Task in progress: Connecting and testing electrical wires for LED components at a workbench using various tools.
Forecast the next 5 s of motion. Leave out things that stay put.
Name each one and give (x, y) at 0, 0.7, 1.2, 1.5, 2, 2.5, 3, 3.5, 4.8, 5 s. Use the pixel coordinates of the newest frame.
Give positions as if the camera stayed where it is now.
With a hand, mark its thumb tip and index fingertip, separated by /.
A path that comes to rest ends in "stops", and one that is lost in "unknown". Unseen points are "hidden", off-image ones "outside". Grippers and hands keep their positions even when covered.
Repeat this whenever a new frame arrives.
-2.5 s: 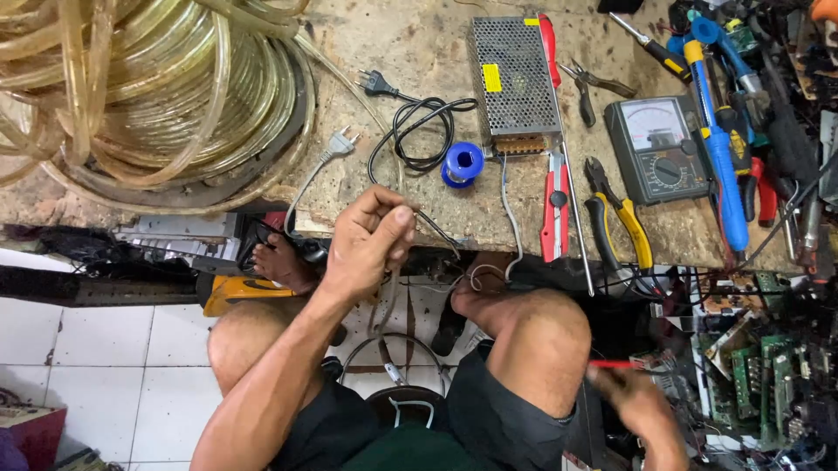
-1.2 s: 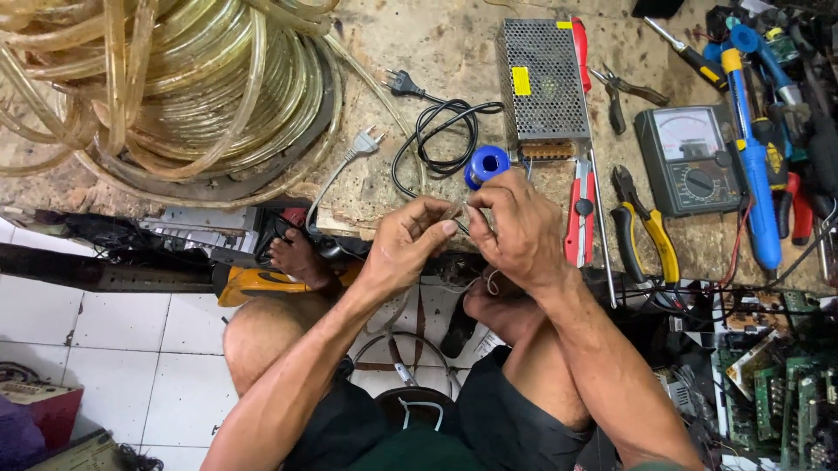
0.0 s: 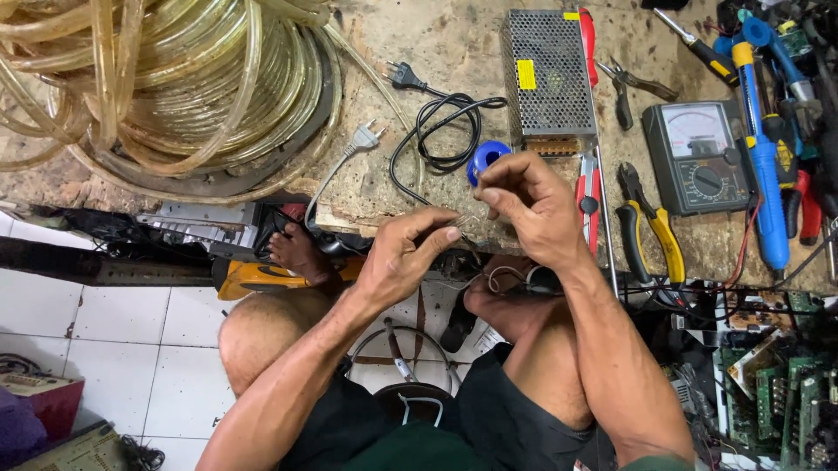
clear LED strip: (439, 229) (448, 225) (435, 226) (438, 228) (438, 235) (436, 246) (427, 240) (427, 237) (438, 210) (451, 206)
left hand: (453, 228)/(464, 221) (452, 227)/(465, 217) (447, 226)/(460, 213) (439, 229)/(448, 215) (435, 239)/(446, 227) (434, 236)/(445, 229) (441, 238)/(440, 218) (435, 233)/(438, 218) (437, 222)/(438, 202) (442, 218)/(456, 228)
right hand: (484, 191)/(487, 179) (480, 202)/(474, 190) (500, 189)/(495, 182) (451, 234)/(458, 214) (439, 240)/(446, 225) (427, 254)/(439, 241) (417, 250)/(433, 240) (412, 248)/(427, 237) (453, 211)/(469, 199) (488, 183)/(496, 172)

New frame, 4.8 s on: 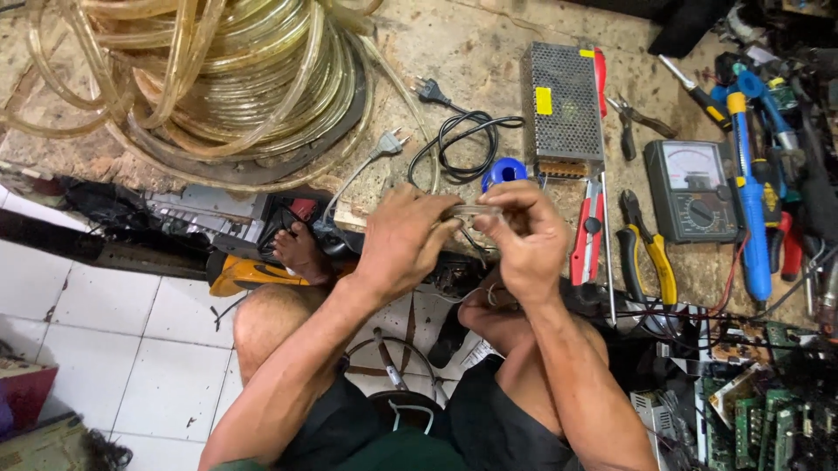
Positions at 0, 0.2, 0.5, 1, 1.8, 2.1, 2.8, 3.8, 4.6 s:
clear LED strip: (458, 212) (471, 209) (473, 205) (481, 204) (485, 199) (482, 201) (476, 204) (468, 206) (449, 200)
left hand: (456, 224)/(457, 205) (462, 218)/(473, 230) (463, 211)/(475, 220) (460, 215)/(477, 220) (470, 221)/(474, 220) (470, 218)/(469, 215) (467, 214)/(474, 220) (455, 208)/(469, 221) (457, 201)/(472, 186)
right hand: (474, 213)/(490, 203) (508, 191)/(514, 182) (490, 198)/(495, 181) (523, 176)/(523, 164) (502, 179)/(498, 170) (501, 180)/(496, 169) (498, 179)/(497, 170) (487, 179)/(493, 177) (557, 181)/(559, 172)

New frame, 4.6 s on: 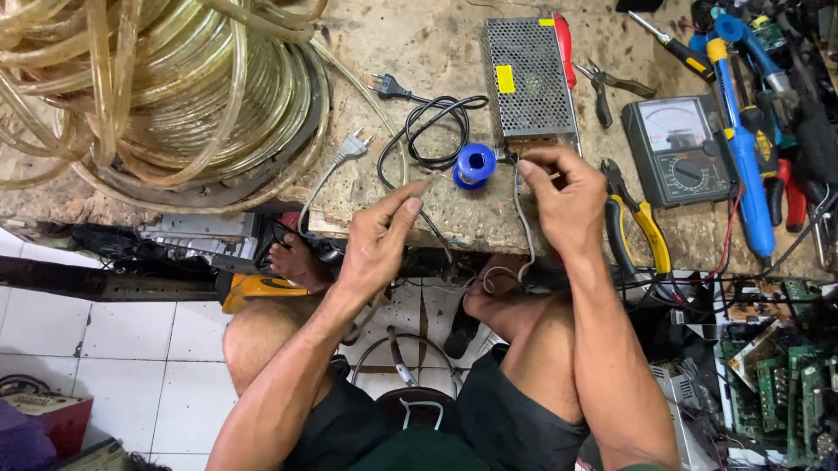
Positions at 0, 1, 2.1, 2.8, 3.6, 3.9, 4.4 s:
clear LED strip: (409, 199) (426, 203) (372, 194) (342, 170) (335, 201) (349, 212) (357, 200)
black power cord with plug: (432, 131) (432, 131) (432, 131) (424, 113) (406, 205) stops
left hand: (415, 199)/(432, 181) (423, 209)/(431, 197) (382, 187)/(397, 199) (351, 164)/(360, 164) (371, 186)/(382, 198) (389, 211)/(391, 212) (387, 196)/(389, 195)
right hand: (523, 163)/(524, 153) (455, 192)/(455, 186) (498, 171)/(503, 163) (435, 71)/(437, 71) (455, 173)/(466, 154) (455, 171)/(469, 160) (431, 221)/(463, 196)

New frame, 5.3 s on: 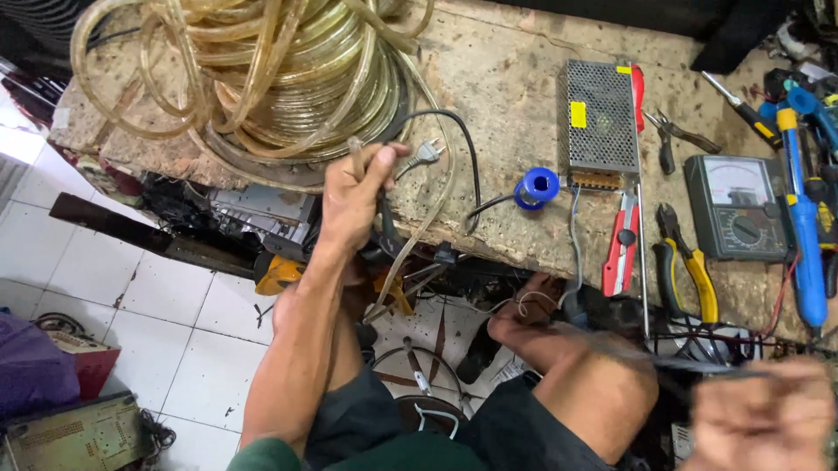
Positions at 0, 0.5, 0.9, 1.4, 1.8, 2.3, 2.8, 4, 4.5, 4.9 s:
clear LED strip: (359, 164) (400, 201) (367, 184) (413, 201) (403, 202) (406, 193) (410, 195) (441, 226) (458, 263) (467, 275)
black power cord with plug: (469, 196) (484, 207) (483, 257) (460, 243) (466, 253) (467, 253) (468, 259) (470, 266) stops
yellow and black cutting pliers: (680, 259) (680, 259) (680, 259) (680, 259) (680, 259) (703, 262) (643, 276) (511, 243) (523, 286) (513, 287)
left hand: (391, 155)/(403, 158) (443, 196)/(459, 197) (400, 163)/(422, 179) (456, 200)/(459, 173) (439, 198)/(447, 185) (444, 184)/(450, 187) (447, 184)/(454, 182) (470, 203)/(481, 200) (483, 236)/(492, 234) (484, 245)/(489, 237)
right hand: (787, 410)/(792, 411) (525, 262)/(532, 221) (568, 212)/(559, 211) (462, 255)/(456, 242) (683, 268)/(710, 275) (710, 272)/(707, 295) (642, 308)/(611, 287) (475, 261)/(478, 254) (555, 303)/(549, 293) (529, 288)/(531, 284)

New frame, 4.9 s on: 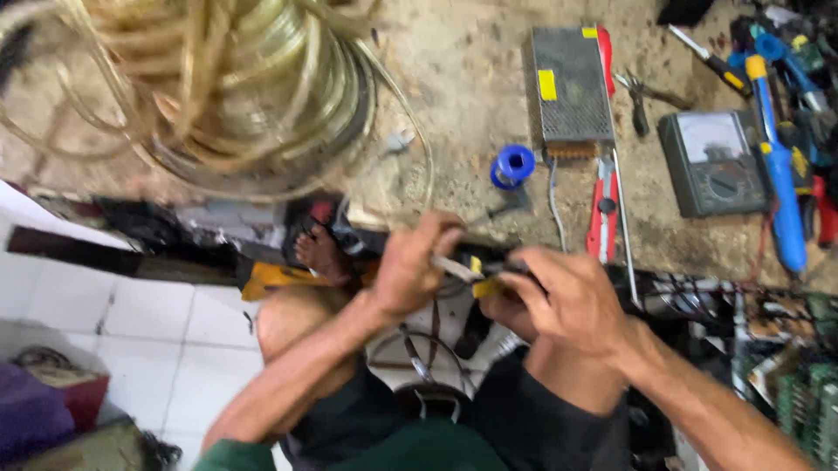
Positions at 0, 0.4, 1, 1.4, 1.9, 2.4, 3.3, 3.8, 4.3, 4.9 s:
clear LED strip: (445, 266) (411, 221) (414, 213) (415, 215) (401, 205) (417, 222) (365, 175) (364, 171) (414, 222) (394, 188)
black power cord with plug: (452, 255) (444, 249) (448, 252) (446, 254) (446, 256) (443, 271) (399, 248) (416, 218) (472, 186) (470, 148)
yellow and black cutting pliers: (491, 275) (478, 250) (491, 222) (482, 230) (481, 228) (493, 152) (419, 253) (496, 217) (634, 87) (652, 108)
left hand: (459, 233)/(463, 224) (431, 202)/(444, 198) (434, 193)/(447, 190) (434, 192)/(450, 180) (434, 191)/(439, 180) (463, 210)/(467, 195) (392, 155)/(400, 145) (387, 155)/(404, 144) (439, 193)/(461, 214) (435, 175)/(443, 182)
right hand: (507, 274)/(509, 270) (455, 282)/(469, 275) (469, 244)/(483, 239) (476, 248)/(494, 240) (491, 248)/(504, 243) (464, 187)/(472, 196) (401, 276)/(407, 271) (470, 255)/(470, 242) (615, 97)/(601, 91) (619, 113)/(621, 107)

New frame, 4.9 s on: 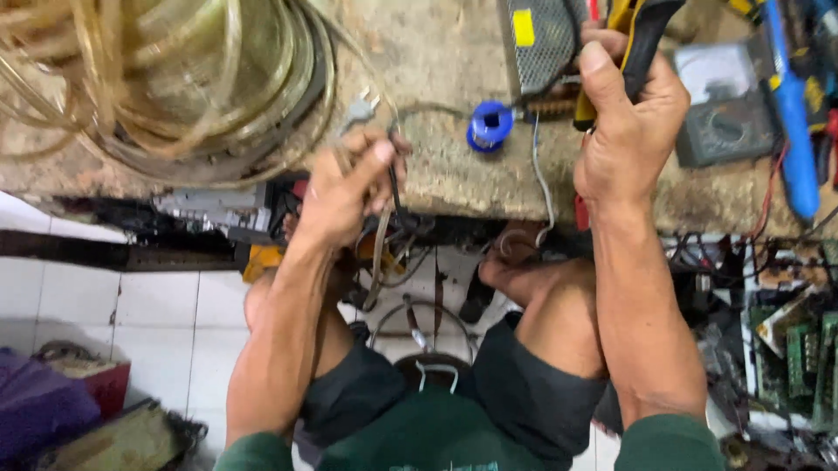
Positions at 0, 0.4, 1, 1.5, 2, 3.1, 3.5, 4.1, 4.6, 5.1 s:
clear LED strip: (347, 164) (336, 134) (339, 136) (351, 185) (346, 176) (337, 173) (335, 169) (317, 144) (342, 189) (341, 144)
black power cord with plug: (426, 110) (415, 135) (412, 132) (426, 123) (443, 117) (448, 158) (451, 150) (406, 148) (399, 69) outside
blue solder spool: (488, 126) (488, 126) (488, 126) (488, 126) (488, 126) (486, 130) outside (603, 5) stops
yellow and black cutting pliers: (631, 39) (524, 159) (449, 170) (488, 141) (825, 196) (650, 149) stops
left hand: (390, 145)/(403, 151) (383, 125)/(394, 130) (383, 122)/(394, 127) (398, 167)/(410, 162) (387, 155)/(403, 148) (376, 147)/(395, 142) (381, 150)/(399, 145) (361, 130)/(380, 126) (356, 146)/(401, 135) (360, 123)/(380, 104)
right hand: (593, 50)/(596, 42) (501, 186)/(504, 190) (426, 204)/(430, 187) (459, 174)/(458, 179) outside/(773, 242) (486, 147)/(481, 131) outside (421, 251)/(412, 221) outside outside

